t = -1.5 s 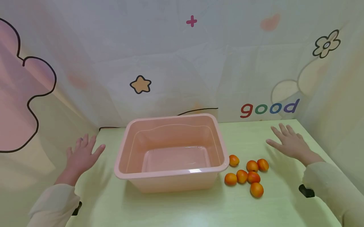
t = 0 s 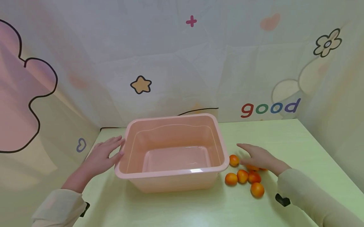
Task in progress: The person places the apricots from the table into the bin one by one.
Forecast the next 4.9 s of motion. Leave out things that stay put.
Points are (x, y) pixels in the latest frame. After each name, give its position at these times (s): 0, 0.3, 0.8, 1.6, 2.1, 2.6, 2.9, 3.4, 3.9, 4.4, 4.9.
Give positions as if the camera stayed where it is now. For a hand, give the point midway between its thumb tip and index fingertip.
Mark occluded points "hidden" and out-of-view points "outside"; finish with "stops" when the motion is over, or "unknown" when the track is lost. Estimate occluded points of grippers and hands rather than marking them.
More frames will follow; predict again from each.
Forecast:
orange apricot: (234, 161) (234, 161) (234, 161) (237, 149) (237, 132) (226, 119) (210, 117) (186, 123) (172, 131) (173, 139) (175, 148)
right hand: (236, 150) (233, 153) (230, 156) (234, 147) (234, 132) (223, 121) (209, 120) (187, 124) (176, 133) (178, 142) (177, 149)

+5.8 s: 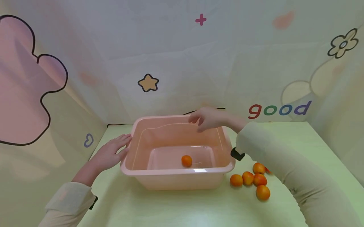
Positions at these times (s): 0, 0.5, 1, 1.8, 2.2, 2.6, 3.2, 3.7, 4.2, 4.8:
orange apricot: (236, 180) (236, 180) (236, 180) (236, 180) (236, 181) (235, 181) (238, 170) (242, 157) (243, 143) (234, 129)
right hand: (194, 126) (225, 127) (231, 143) (230, 169) (233, 176) (231, 177) (232, 168) (237, 156) (239, 143) (231, 130)

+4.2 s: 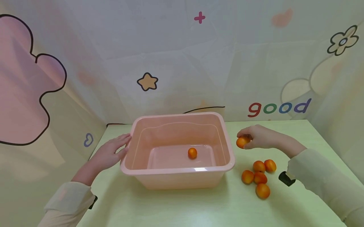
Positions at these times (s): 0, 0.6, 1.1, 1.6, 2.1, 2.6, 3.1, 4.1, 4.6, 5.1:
orange apricot: (242, 142) (233, 127) (217, 118) (200, 118) (188, 122) (180, 130) (177, 137) (179, 152) (181, 159) (181, 159)
right hand: (238, 142) (230, 129) (214, 121) (200, 121) (188, 124) (180, 131) (178, 139) (182, 150) (178, 147) (185, 128)

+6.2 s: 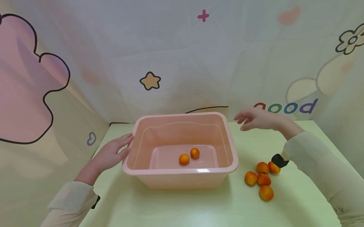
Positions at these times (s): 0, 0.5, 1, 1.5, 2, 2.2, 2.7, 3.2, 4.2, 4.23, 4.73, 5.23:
orange apricot: (274, 168) (274, 168) (274, 168) (274, 168) (275, 167) (275, 165) (276, 157) (270, 144) (245, 115) (243, 115) (220, 112) (204, 114)
right hand: (235, 124) (249, 136) (258, 148) (265, 157) (266, 161) (267, 161) (269, 155) (262, 142) (241, 116) (240, 116) (218, 113) (205, 116)

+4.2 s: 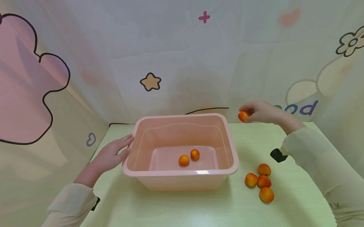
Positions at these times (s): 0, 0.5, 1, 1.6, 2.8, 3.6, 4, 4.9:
orange apricot: (244, 116) (221, 113) (205, 115) (193, 125) (182, 144) (184, 149) stops
right hand: (240, 117) (219, 114) (206, 118) (194, 127) (187, 143) (187, 144) (182, 135) (223, 122)

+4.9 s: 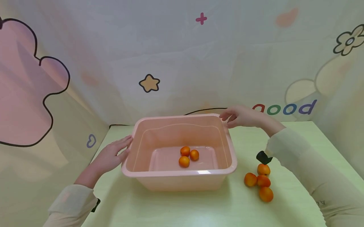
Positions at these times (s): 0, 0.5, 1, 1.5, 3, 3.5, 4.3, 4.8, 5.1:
orange apricot: (263, 170) (263, 170) (263, 170) (263, 170) (260, 147) (255, 124) (225, 114) (206, 121) (198, 125)
right hand: (221, 122) (237, 131) (245, 147) (252, 157) (252, 144) (249, 123) (222, 116) (206, 124) (200, 127)

